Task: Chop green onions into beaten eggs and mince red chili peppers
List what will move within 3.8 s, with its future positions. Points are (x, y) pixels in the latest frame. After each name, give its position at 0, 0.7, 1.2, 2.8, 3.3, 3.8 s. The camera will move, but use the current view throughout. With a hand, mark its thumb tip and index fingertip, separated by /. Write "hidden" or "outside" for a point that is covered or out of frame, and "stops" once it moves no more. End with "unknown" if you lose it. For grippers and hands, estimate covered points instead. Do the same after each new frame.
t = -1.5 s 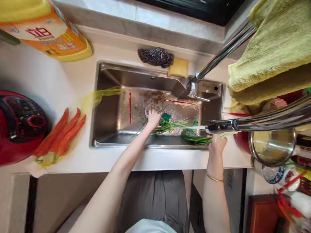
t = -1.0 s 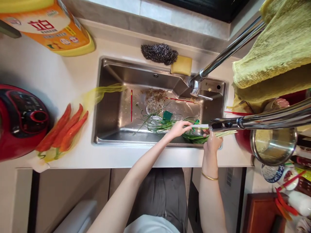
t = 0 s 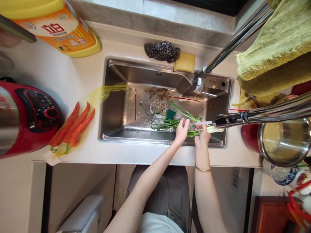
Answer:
bunch of green onions: (192, 131) (205, 139) (207, 141) hidden (191, 130) (191, 132)
left hand: (188, 120)/(188, 119) (182, 115)/(182, 113) (171, 111)/(169, 112) (176, 117)/(174, 120) (187, 124)/(186, 128) (184, 122)/(184, 127)
right hand: (203, 120)/(203, 122) (220, 130)/(218, 130) (223, 133)/(221, 133) unknown

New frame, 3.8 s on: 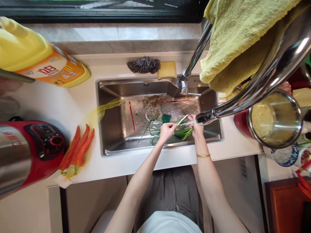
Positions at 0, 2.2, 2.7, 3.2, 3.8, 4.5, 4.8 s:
bunch of green onions: (186, 132) (187, 133) (185, 132) (184, 132) (224, 124) (181, 127) (186, 125)
left hand: (177, 124)/(178, 128) (185, 123)/(185, 126) (179, 128)/(180, 132) (183, 126)/(183, 128) (173, 121)/(172, 122) (179, 119)/(178, 119) (171, 121)/(170, 122)

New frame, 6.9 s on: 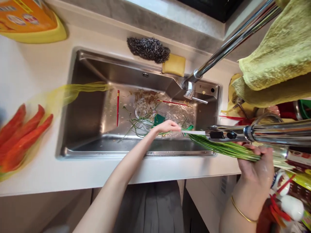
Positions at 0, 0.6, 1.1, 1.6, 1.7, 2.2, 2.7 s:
bunch of green onions: (231, 150) (198, 139) (182, 125) (202, 137) (206, 140) (183, 134) (181, 136)
left hand: (180, 129)/(178, 133) (196, 134)/(196, 136) (171, 130)/(165, 133) (167, 128)/(167, 128) (169, 127)/(170, 127) (178, 127)/(175, 130) (182, 129)/(178, 132)
right hand: (270, 144)/(267, 153) (222, 130)/(224, 135) (207, 114)/(205, 121) unknown

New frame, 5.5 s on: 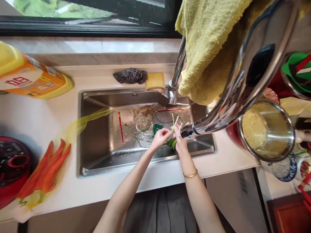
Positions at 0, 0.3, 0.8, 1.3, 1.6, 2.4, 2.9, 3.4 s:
left hand: (171, 132)/(170, 134) (166, 134)/(164, 137) (170, 138)/(170, 140) (161, 138)/(160, 142) (169, 138)/(166, 141) (168, 136)/(166, 139) (166, 134)/(166, 137) (166, 133)/(166, 136)

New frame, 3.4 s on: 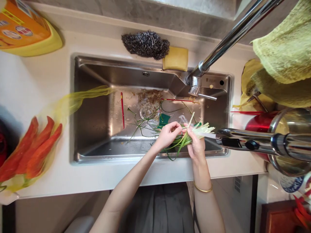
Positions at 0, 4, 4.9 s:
bunch of green onions: (185, 138) (192, 139) (186, 135)
left hand: (182, 128)/(181, 132) (178, 127)/(178, 127) (187, 136)/(184, 136)
right hand: (188, 129)/(185, 130) (197, 127)/(195, 125) (196, 124)/(191, 125)

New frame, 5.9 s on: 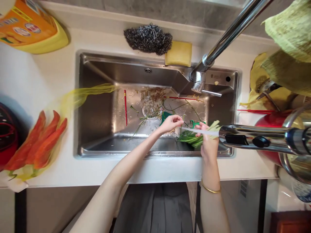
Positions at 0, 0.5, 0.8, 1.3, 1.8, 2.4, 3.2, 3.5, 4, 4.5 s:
bunch of green onions: (195, 138) (194, 131) (190, 131) (233, 148) (199, 139) (192, 138) (192, 137) (193, 136) (190, 135) (206, 133)
left hand: (184, 123)/(183, 124) (182, 128)/(181, 134) (187, 140)/(191, 120) (176, 123)/(176, 121) (181, 108)/(180, 109) (194, 131)/(192, 131) (183, 129)/(183, 131) (187, 132)/(186, 134) (184, 131)/(186, 134) (156, 123)/(157, 119)
right hand: (199, 126)/(199, 123) (212, 118)/(208, 118) (208, 114)/(201, 121) (294, 146)/(297, 160) (208, 127)/(207, 124) (193, 125)/(193, 128) (203, 120)/(195, 122) (201, 120)/(198, 121) (199, 120)/(194, 120) (238, 126)/(236, 126)

